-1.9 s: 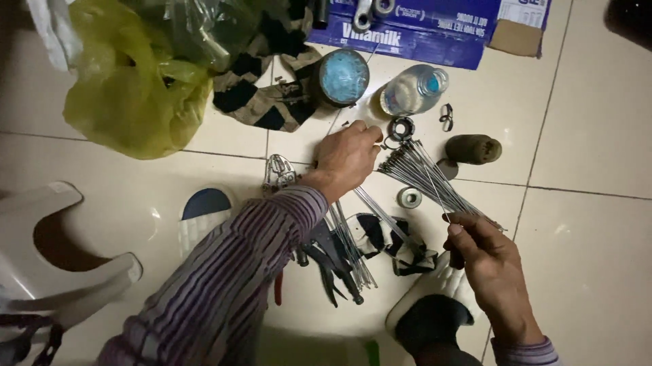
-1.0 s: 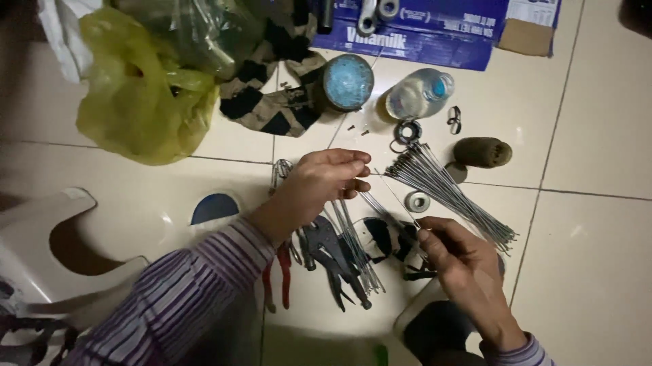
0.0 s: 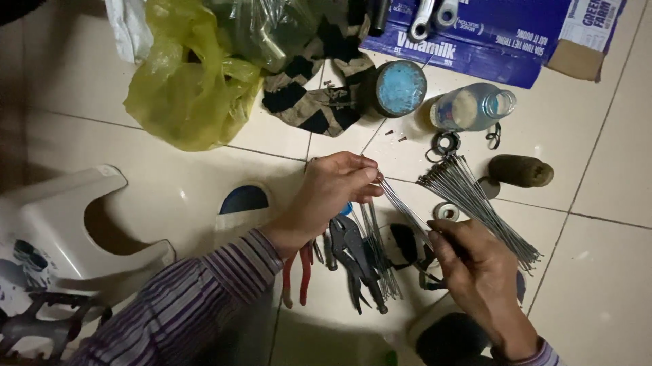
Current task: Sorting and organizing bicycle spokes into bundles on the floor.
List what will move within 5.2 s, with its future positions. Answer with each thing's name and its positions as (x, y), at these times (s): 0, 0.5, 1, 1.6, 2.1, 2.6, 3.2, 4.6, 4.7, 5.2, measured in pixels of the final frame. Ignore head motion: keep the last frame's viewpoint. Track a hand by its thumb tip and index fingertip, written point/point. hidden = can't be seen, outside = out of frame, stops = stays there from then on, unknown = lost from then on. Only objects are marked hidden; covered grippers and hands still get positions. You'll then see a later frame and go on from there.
thin steel bicycle spoke: (416, 219) (417, 218) (417, 220) (412, 215) (408, 213) stops
left hand: (371, 173)/(378, 170) (371, 174)/(376, 170) (372, 175)/(376, 172) (369, 178)/(377, 171) (366, 175)/(374, 170) (367, 174)/(376, 167) (366, 174)/(374, 167) (362, 166)/(371, 158) stops
right hand: (435, 241)/(432, 225) (438, 243)/(433, 223) (436, 237)/(435, 224) (426, 238)/(422, 229) (422, 241)/(414, 230) (421, 240)/(411, 228) (420, 243)/(416, 235) (415, 232)/(410, 230) (408, 237)/(409, 225) (413, 231)/(416, 224)

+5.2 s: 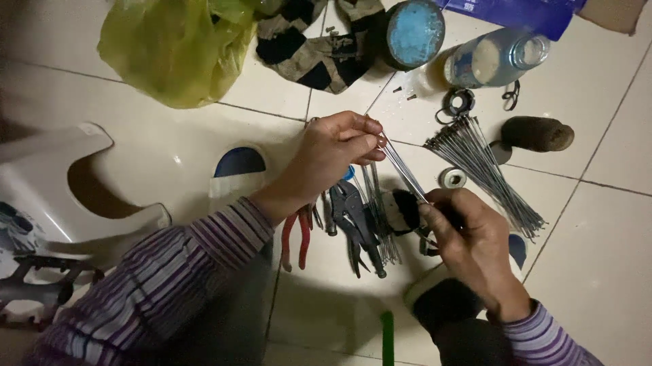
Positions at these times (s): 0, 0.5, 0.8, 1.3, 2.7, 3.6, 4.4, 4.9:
thin steel bicycle spoke: (415, 187) (431, 196) (446, 213) hidden hidden hidden hidden hidden
left hand: (370, 135)/(382, 127) (390, 134)/(400, 121) (394, 130)/(391, 118) unknown
right hand: (423, 205)/(427, 198) (445, 219)/(436, 215) (468, 256)/(442, 244) unknown

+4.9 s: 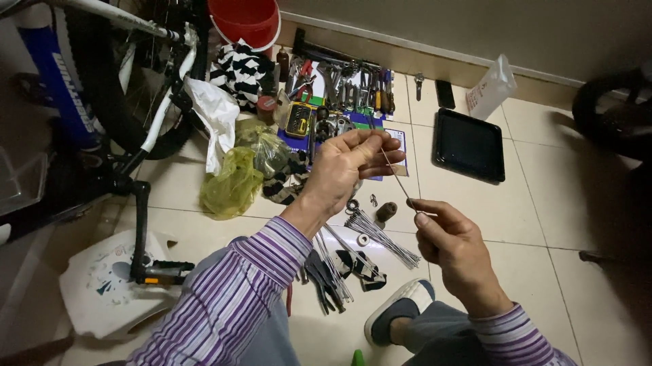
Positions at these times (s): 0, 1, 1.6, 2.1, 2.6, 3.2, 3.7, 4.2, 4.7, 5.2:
thin steel bicycle spoke: (401, 187) (406, 186) (404, 187) (408, 185) (405, 188) (404, 188) (405, 189) (401, 187) (399, 185) (379, 192)
left hand: (377, 134)/(384, 136) (379, 143)/(368, 158) (385, 138)/(384, 140) (384, 136)/(372, 150) (381, 139)/(394, 131) (378, 139)/(391, 139) (383, 144)/(387, 144) (376, 139)/(362, 158) (369, 139)/(368, 135) (349, 162)/(340, 174)
right hand: (421, 218)/(412, 200) (433, 212)/(419, 194) (422, 220)/(413, 197) (447, 210)/(418, 193) (424, 221)/(413, 198) (425, 224)/(408, 202) (423, 229)/(413, 202) (434, 209)/(410, 194) (414, 214)/(408, 195) (412, 207)/(393, 199)

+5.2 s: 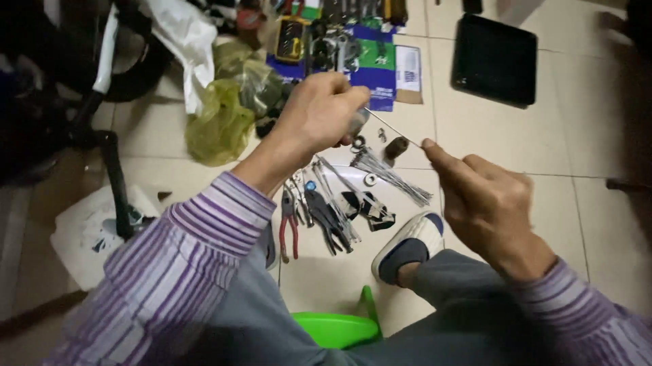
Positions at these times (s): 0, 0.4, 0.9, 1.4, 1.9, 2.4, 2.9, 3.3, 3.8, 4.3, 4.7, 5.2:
thin steel bicycle spoke: (407, 138) (395, 145) (368, 161) (353, 181) hidden hidden hidden hidden hidden hidden hidden hidden
small spoke nipple: hidden hidden hidden hidden hidden hidden (322, 113) (319, 115) (346, 144) (351, 149) hidden hidden
left hand: (368, 96)/(356, 113) (362, 109)/(357, 119) (346, 131)/(338, 148) (336, 149)/(333, 156) (326, 133)/(322, 134) (316, 117)/(316, 114) (320, 114)/(318, 115) (315, 116)/(314, 117) (339, 144)/(347, 148) (346, 147)/(352, 152) (350, 160)/(352, 156) (354, 152)/(357, 160)
right hand: (450, 157)/(426, 147) (429, 176)/(409, 165) (376, 196)/(367, 198) (359, 195)/(355, 198) (367, 186)/(370, 183) (386, 186)/(386, 180) (387, 181)/(391, 179) (393, 175)/(396, 173) (398, 170)/(395, 164) (401, 175)/(394, 167) (404, 179)/(396, 171) (401, 182)/(393, 177)

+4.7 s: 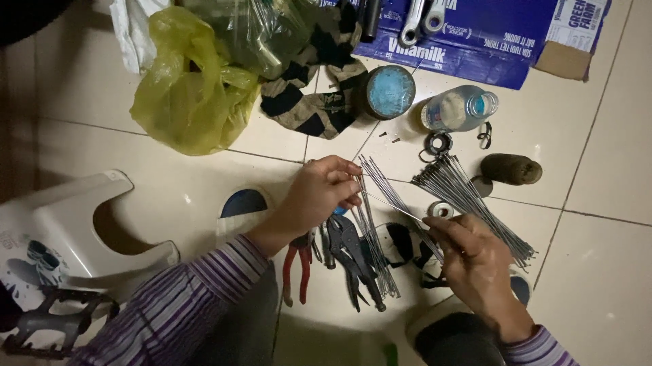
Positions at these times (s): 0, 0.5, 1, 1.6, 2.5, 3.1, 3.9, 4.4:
thin steel bicycle spoke: (413, 218) (408, 217) (407, 228) (403, 225) (397, 231) (392, 232) (391, 233) (386, 238)
left hand: (356, 187)/(361, 176) (362, 181)/(366, 190) (355, 191)/(362, 188) (364, 188)/(360, 207) (353, 206)/(365, 193) (356, 208)/(361, 197) (356, 202)/(351, 212) (356, 202)/(346, 219)
right hand: (438, 234)/(427, 220) (431, 241)/(419, 226) (425, 248)/(417, 239) (443, 250)/(417, 228) (415, 258)/(404, 239) (413, 260)/(402, 243) (417, 267)/(403, 241) (405, 266)/(394, 246)

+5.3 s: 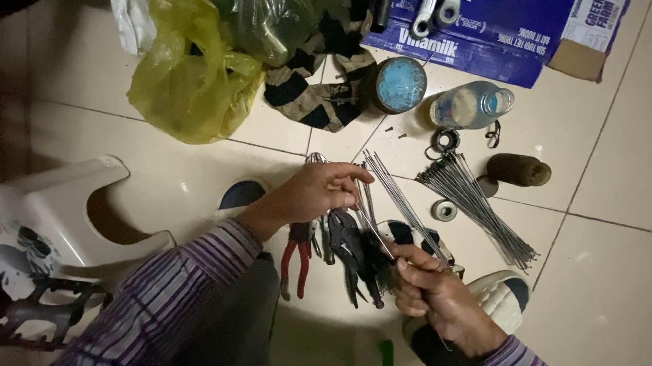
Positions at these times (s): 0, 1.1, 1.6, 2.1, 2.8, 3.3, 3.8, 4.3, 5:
thin steel bicycle spoke: (386, 248) (389, 236) (389, 230) (391, 231) (391, 227) hidden hidden hidden hidden
thin steel bicycle spoke: hidden hidden hidden hidden hidden hidden hidden (406, 197) (425, 192)
left hand: (347, 202)/(369, 181) (364, 178)/(374, 181) (362, 170)/(367, 174) (361, 170)/(373, 172) (366, 173)/(371, 177) (351, 168)/(355, 178) (353, 165)/(346, 160) (329, 102)/(323, 99) (318, 109)/(317, 99)
right hand: (400, 262)/(381, 250) (398, 247)/(380, 242) (394, 247)/(381, 231) (400, 243)/(381, 240) (396, 245)/(386, 231) (400, 223)/(408, 207) (404, 206)/(411, 200) (409, 211)/(416, 206) (442, 221)/(434, 208)

